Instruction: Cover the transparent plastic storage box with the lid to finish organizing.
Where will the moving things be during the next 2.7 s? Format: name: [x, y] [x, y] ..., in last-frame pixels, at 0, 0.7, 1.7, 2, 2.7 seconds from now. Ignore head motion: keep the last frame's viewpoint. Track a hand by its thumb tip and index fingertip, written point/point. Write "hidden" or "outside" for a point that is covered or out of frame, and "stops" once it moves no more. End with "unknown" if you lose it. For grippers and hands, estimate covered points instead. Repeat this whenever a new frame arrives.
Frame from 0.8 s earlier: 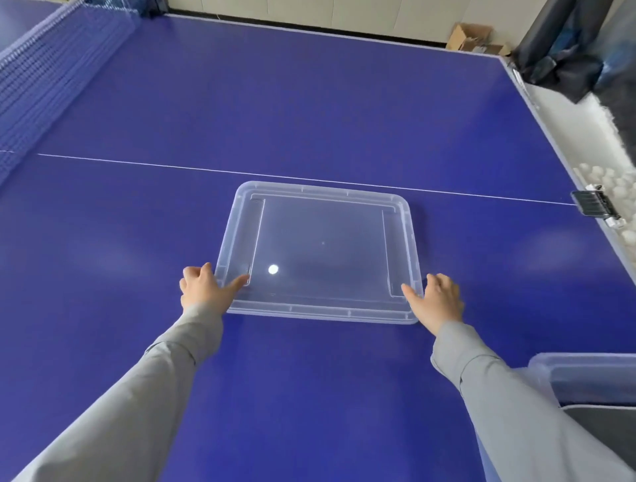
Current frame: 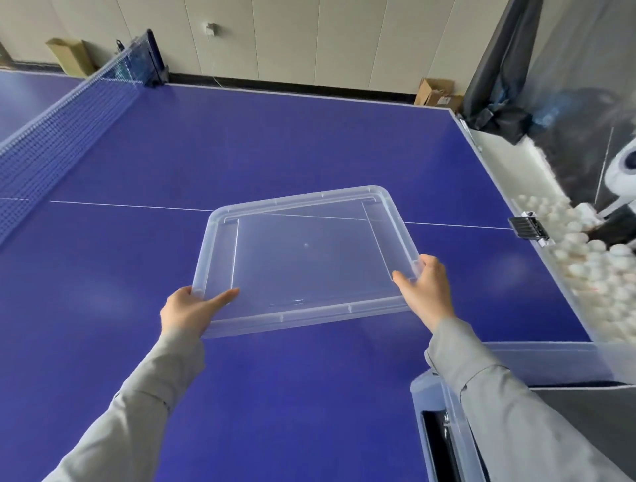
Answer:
transparent plastic lid: [307, 258] outside outside outside outside
left hand: [234, 290]/[208, 304] outside outside outside outside
right hand: [396, 272]/[417, 259] outside outside outside outside

